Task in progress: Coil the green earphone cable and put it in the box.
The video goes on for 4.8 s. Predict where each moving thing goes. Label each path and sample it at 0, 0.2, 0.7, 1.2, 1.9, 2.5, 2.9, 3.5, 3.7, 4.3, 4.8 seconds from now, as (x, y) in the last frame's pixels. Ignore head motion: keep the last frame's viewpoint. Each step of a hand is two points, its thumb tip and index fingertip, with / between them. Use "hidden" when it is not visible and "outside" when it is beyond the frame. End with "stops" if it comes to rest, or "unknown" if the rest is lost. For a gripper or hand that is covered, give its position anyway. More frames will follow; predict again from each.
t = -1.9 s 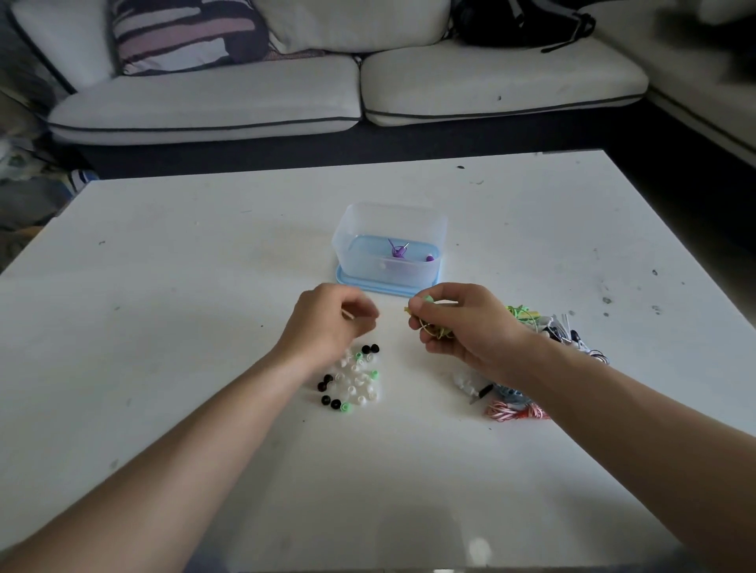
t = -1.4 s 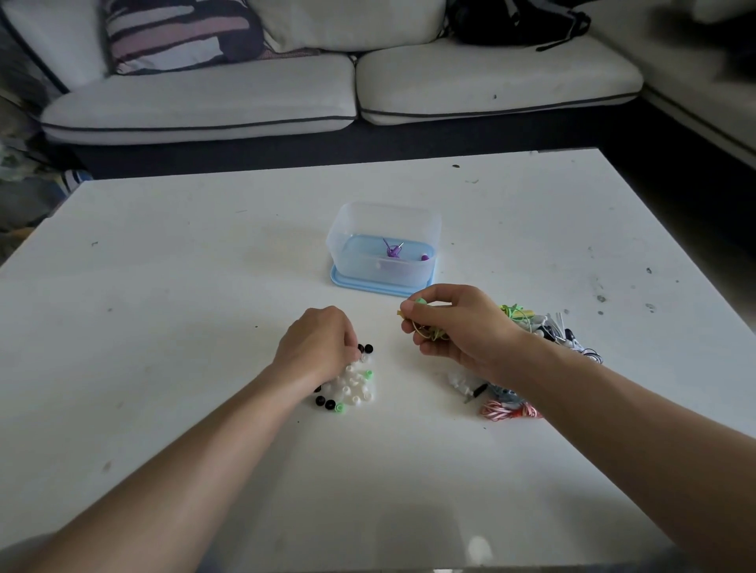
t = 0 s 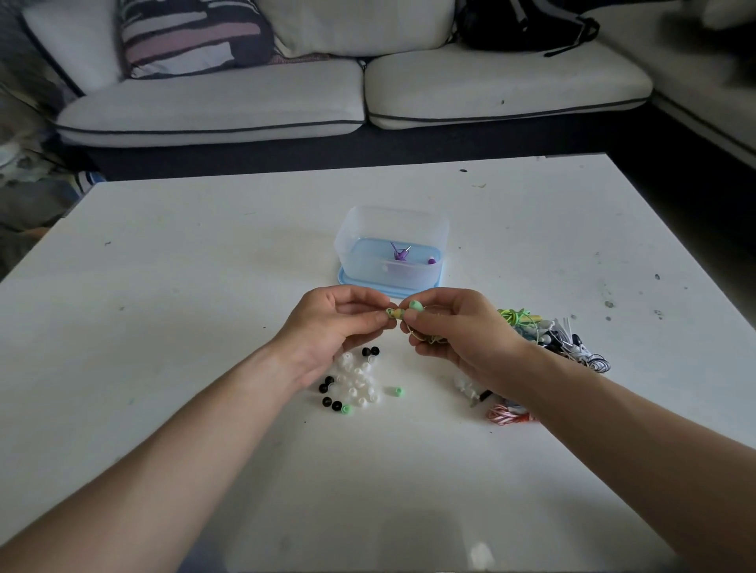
yellow earphones: (425, 331) (427, 330) (430, 327) (434, 325) (442, 311) (443, 312) (443, 313) (444, 310) (444, 308) (445, 310) (439, 322)
green ear tip: (390, 313) (392, 312) (394, 313) (397, 313) (398, 314) (400, 316) (402, 316) (404, 317) (404, 315) stops
left hand: (385, 321)/(387, 305) (387, 321)/(389, 304) (390, 317)/(389, 303) (391, 318)/(388, 302) (395, 318)/(391, 302) (395, 321)/(394, 304) (396, 320)/(397, 304) (400, 321)/(398, 306) (399, 320)/(397, 303) (401, 321)/(399, 305) (402, 315)/(406, 304)

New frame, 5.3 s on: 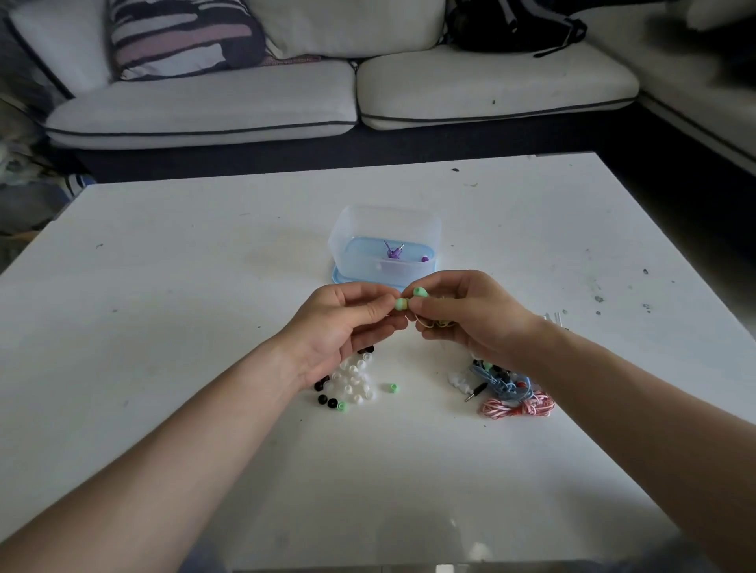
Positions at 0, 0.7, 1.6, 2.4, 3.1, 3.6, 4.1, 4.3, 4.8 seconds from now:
yellow earphones: (433, 319) (394, 226) (370, 249) stops
green earphones: (521, 309) (521, 309) (521, 309) (486, 262) (460, 306) (406, 335) (447, 315) (468, 318) (468, 316)
green ear tip: (400, 304) (379, 223) hidden hidden hidden hidden hidden hidden hidden
green ear tip: (392, 388) (392, 388) (392, 388) (392, 388) (392, 388) (392, 388) (392, 388) (392, 388) (394, 359)
left hand: (391, 301)/(401, 297) (364, 221)/(373, 217) (440, 283)/(454, 280) (444, 248)/(477, 268) (379, 280)/(396, 298) (400, 315)/(415, 316) (407, 354)/(420, 338) (401, 342)/(413, 322) (391, 386)/(399, 387)
right hand: (411, 308)/(405, 303) (389, 234)/(381, 229) (497, 263)/(478, 261) (475, 278)/(473, 263) (433, 303)/(421, 294) (410, 313)/(402, 308) (430, 293)/(429, 299) (439, 286)/(436, 290) (440, 275)/(429, 300)

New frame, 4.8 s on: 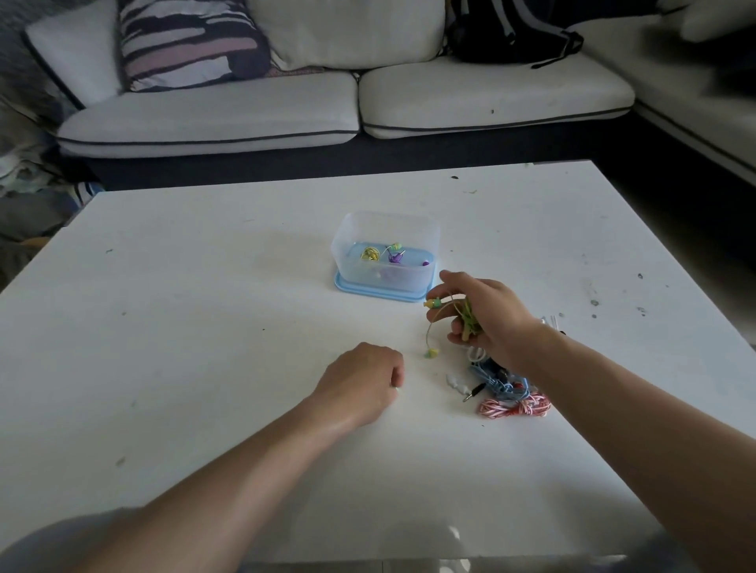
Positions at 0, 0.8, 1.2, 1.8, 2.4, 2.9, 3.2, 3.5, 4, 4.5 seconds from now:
green earphones: (464, 317) (446, 336) (448, 336) (455, 340) (452, 339) (454, 339) (454, 339) (452, 338) (452, 339) (436, 365)
green ear tip: (393, 361) (396, 310) (400, 312) (401, 325) (402, 322) (404, 323) (404, 323) (404, 319) (405, 323) (411, 340)
left hand: (391, 386)/(399, 387) (397, 318)/(391, 307) (394, 319)/(396, 308) (397, 331)/(398, 316) (399, 329)/(400, 315) (402, 328)/(402, 313) (400, 330)/(402, 313) (402, 326)/(404, 311) (404, 330)/(402, 314) (342, 412)/(342, 395)
right hand: (438, 278)/(427, 302) (408, 315)/(406, 309) (411, 316)/(411, 312) (414, 330)/(411, 325) (413, 329)/(409, 322) (408, 328)/(410, 322) (414, 328)/(413, 322) (412, 324)/(410, 321) (415, 326)/(411, 323) (417, 335)/(406, 339)

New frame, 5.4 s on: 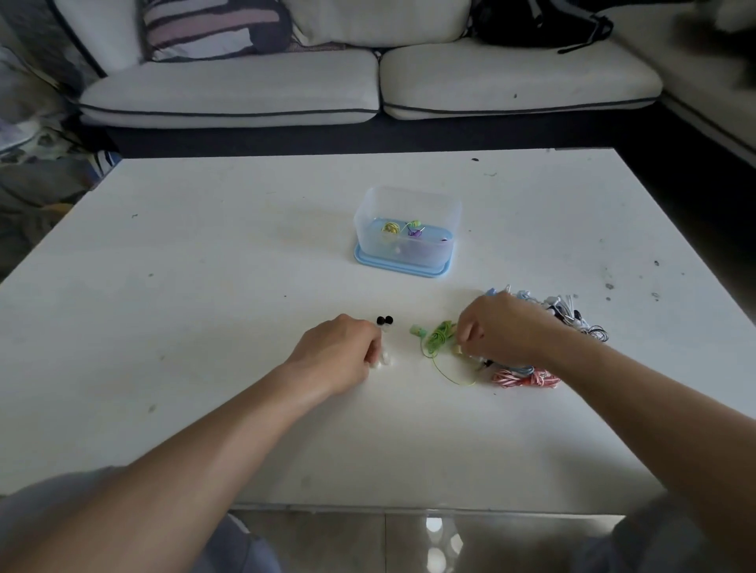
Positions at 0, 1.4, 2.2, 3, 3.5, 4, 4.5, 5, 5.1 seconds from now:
left hand: (355, 356)/(372, 360) (407, 324)/(407, 306) (407, 316)/(414, 302) (415, 315)/(418, 303) (416, 315)/(419, 302) (416, 310)/(416, 298) (418, 313)/(419, 300) (423, 306)/(434, 289) (414, 305)/(424, 290)
right hand: (466, 344)/(460, 346) (441, 319)/(438, 317) (427, 309)/(423, 308) (434, 312)/(428, 308) (433, 310)/(428, 309) (432, 306)/(427, 305) (435, 308)/(428, 305) (430, 299)/(432, 307) (444, 297)/(430, 300)

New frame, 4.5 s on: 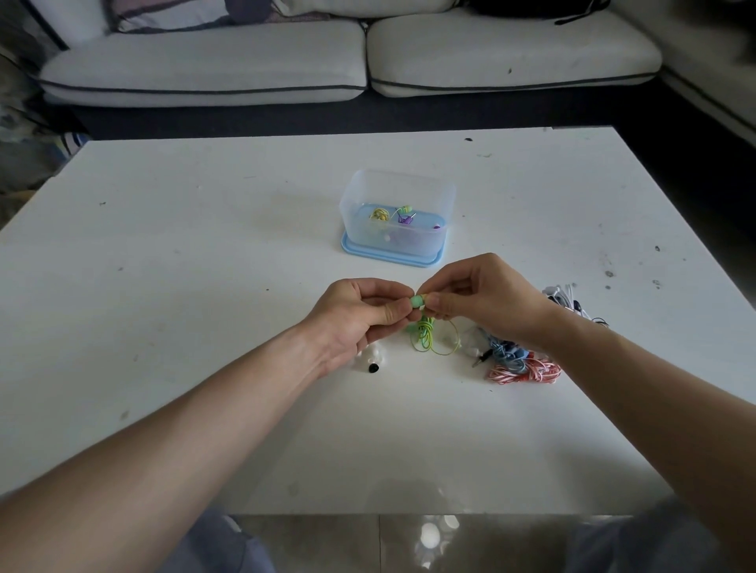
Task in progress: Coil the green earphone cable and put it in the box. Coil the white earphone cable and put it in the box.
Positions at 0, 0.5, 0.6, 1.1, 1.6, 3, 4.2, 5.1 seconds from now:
green earphones: (424, 331) (424, 331) (424, 327) (418, 319) (424, 167) (419, 215) stops
white earphones: hidden hidden hidden hidden (498, 301) (514, 291) (461, 246) (429, 331)
green ear tip: (417, 302) (414, 295) (407, 293) (397, 296) hidden hidden hidden hidden
left hand: (409, 309)/(410, 295) (414, 301)/(426, 283) (405, 300)/(416, 283) (391, 296)/(410, 287) (389, 167)/(391, 154) (503, 292)/(499, 291) (443, 246)/(453, 260) (361, 289)/(372, 286)
right hand: (427, 303)/(420, 300) (421, 293)/(424, 302) (437, 290)/(422, 294) (417, 321)/(406, 308) (422, 165)/(423, 169) (510, 285)/(498, 278) (489, 270)/(482, 280) (447, 296)/(438, 293)

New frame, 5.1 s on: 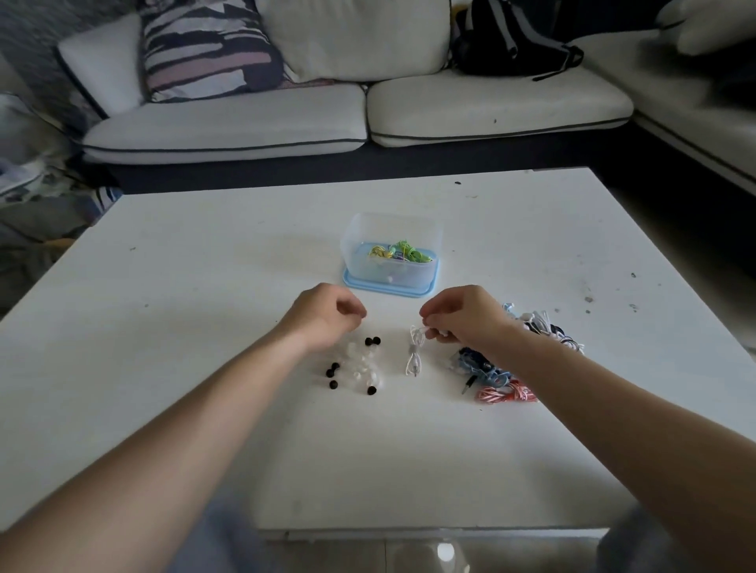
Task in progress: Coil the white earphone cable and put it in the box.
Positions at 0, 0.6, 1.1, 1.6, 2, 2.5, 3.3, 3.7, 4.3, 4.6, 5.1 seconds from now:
white ear tip: hidden hidden hidden (392, 318) (396, 314) (399, 315) (403, 317) (404, 319) (418, 311) hidden hidden
left hand: (357, 317)/(367, 314) (369, 349)/(362, 347) (370, 330)/(370, 330) (390, 326)/(392, 313) (392, 325)/(394, 308) (395, 325)/(395, 309) (398, 325)/(398, 312) (400, 326)/(399, 314) (367, 327)/(375, 321) (381, 353)/(374, 346) (369, 340)/(377, 334)
right hand: (434, 321)/(425, 319) (412, 325)/(416, 328) (415, 290)/(413, 319) (410, 318)/(412, 307) (411, 313)/(404, 308) (411, 318)/(410, 312) (413, 320)/(411, 317) (413, 321)/(410, 319) (425, 312)/(418, 308) (431, 326)/(420, 320) (422, 377)/(423, 364)

